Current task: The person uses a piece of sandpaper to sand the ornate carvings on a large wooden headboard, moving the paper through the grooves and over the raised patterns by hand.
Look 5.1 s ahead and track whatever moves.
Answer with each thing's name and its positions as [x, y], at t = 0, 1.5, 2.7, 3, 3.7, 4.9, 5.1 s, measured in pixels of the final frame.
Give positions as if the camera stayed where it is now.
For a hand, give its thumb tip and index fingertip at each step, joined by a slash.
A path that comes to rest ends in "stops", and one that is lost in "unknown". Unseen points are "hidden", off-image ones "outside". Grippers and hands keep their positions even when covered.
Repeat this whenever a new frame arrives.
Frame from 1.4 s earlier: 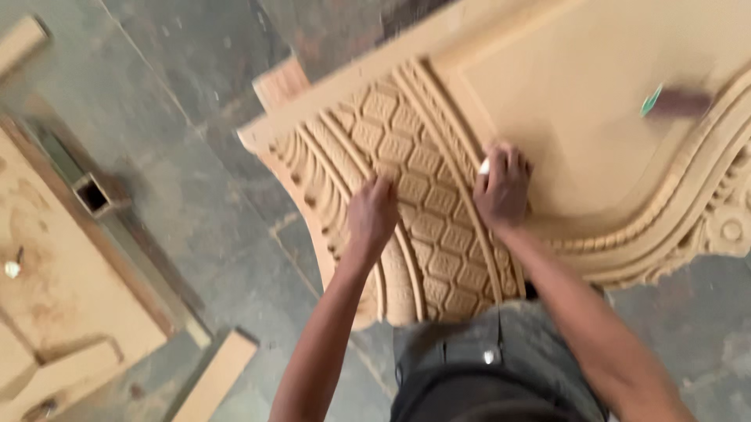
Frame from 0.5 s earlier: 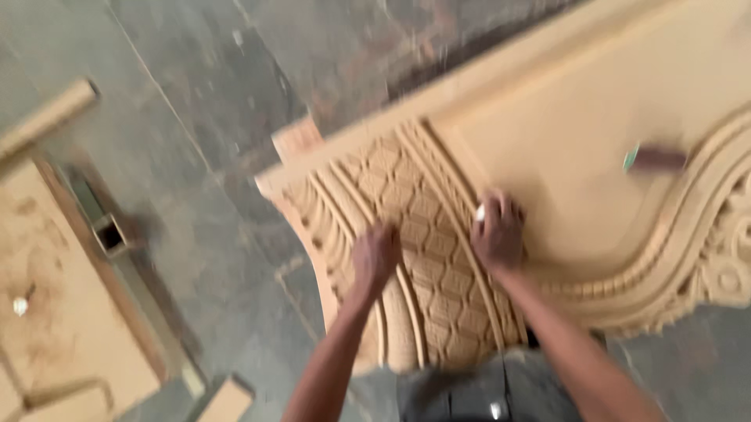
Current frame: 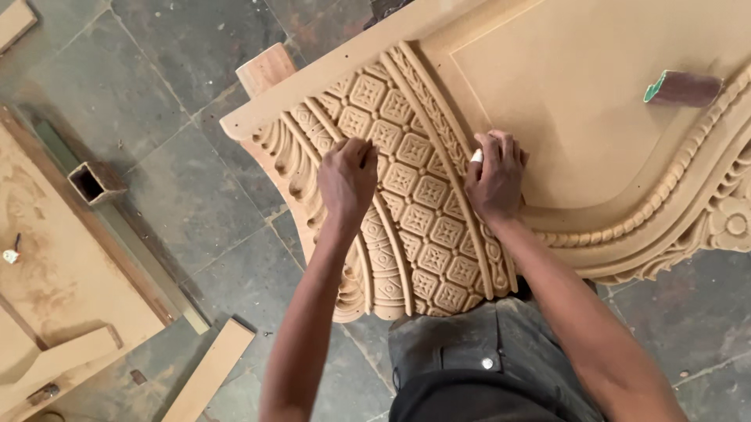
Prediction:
left hand: [371, 151]/[370, 159] [397, 158]/[396, 168] [379, 124]/[383, 140] [363, 154]/[353, 159] [353, 167]/[356, 173] [382, 166]/[382, 151] [383, 143]/[388, 133]
right hand: [479, 159]/[480, 136] [477, 171]/[478, 150] stops

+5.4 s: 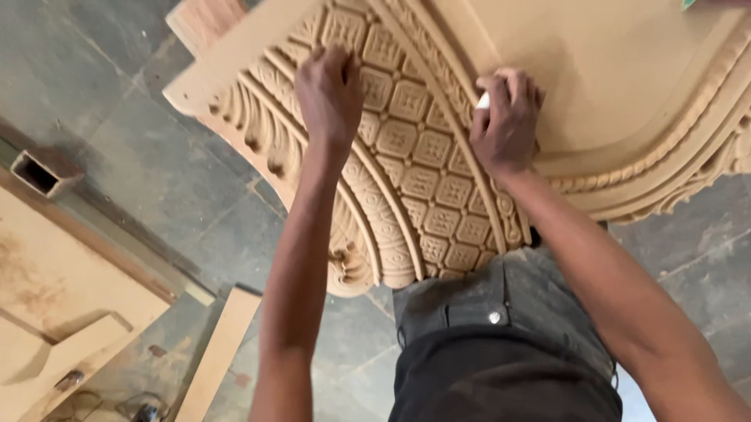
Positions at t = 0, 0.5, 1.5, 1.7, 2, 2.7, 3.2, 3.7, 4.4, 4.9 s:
left hand: [350, 58]/[341, 76] [340, 72]/[336, 89] [356, 51]/[364, 46] [367, 53]/[369, 33] [376, 28]/[373, 7] [308, 50]/[310, 66] [313, 53]/[309, 66] [321, 9]/[316, 16] [335, 38]/[330, 30] outside

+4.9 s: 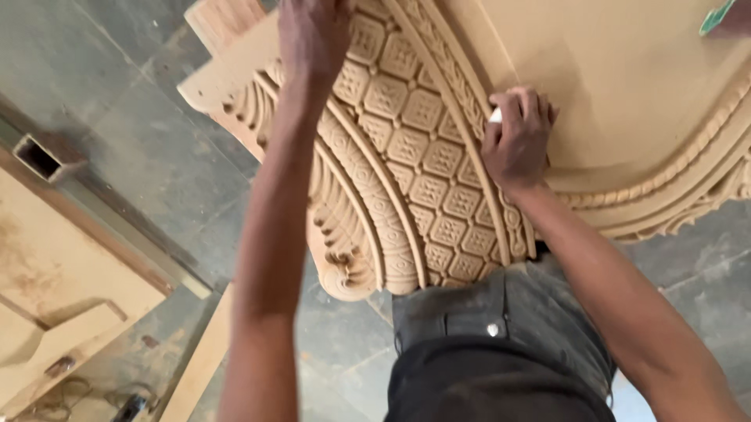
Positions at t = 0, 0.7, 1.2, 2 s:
folded maroon sandpaper with green backing: hidden hidden [451, 144] [392, 91]
left hand: outside/[337, 1] [331, 69]/[315, 59] [429, 165]/[423, 168] [292, 96]/[276, 94]
right hand: [502, 121]/[499, 101] [503, 117]/[499, 99] [444, 155]/[440, 142] [379, 97]/[378, 64]

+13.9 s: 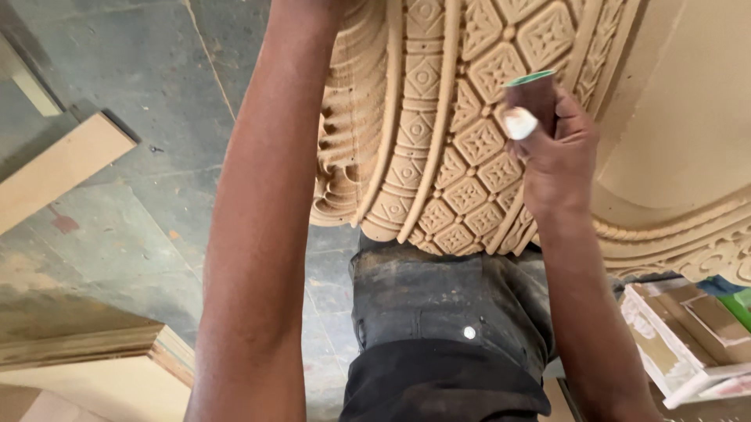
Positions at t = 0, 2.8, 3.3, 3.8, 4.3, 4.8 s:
folded maroon sandpaper with green backing: [532, 103] [510, 181] [462, 143] [464, 137] [449, 112] [489, 169]
right hand: [515, 109]/[524, 89] [515, 175]/[508, 174] [467, 143]/[468, 141] [470, 131]/[470, 133] [466, 127]/[466, 127] [493, 160]/[495, 158]

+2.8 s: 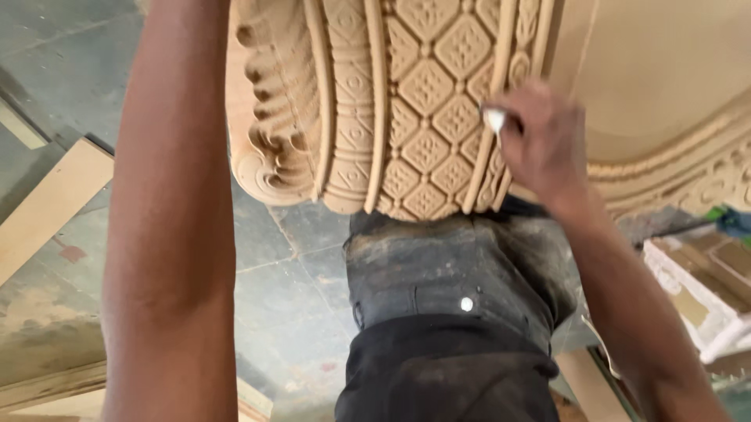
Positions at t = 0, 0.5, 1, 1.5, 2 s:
folded maroon sandpaper with green backing: [498, 115] [437, 78] [437, 69] [415, 42] [471, 105]
right hand: [502, 107]/[494, 107] [442, 77]/[443, 75] [442, 61]/[442, 63] [437, 57]/[437, 56] [475, 93]/[477, 90]

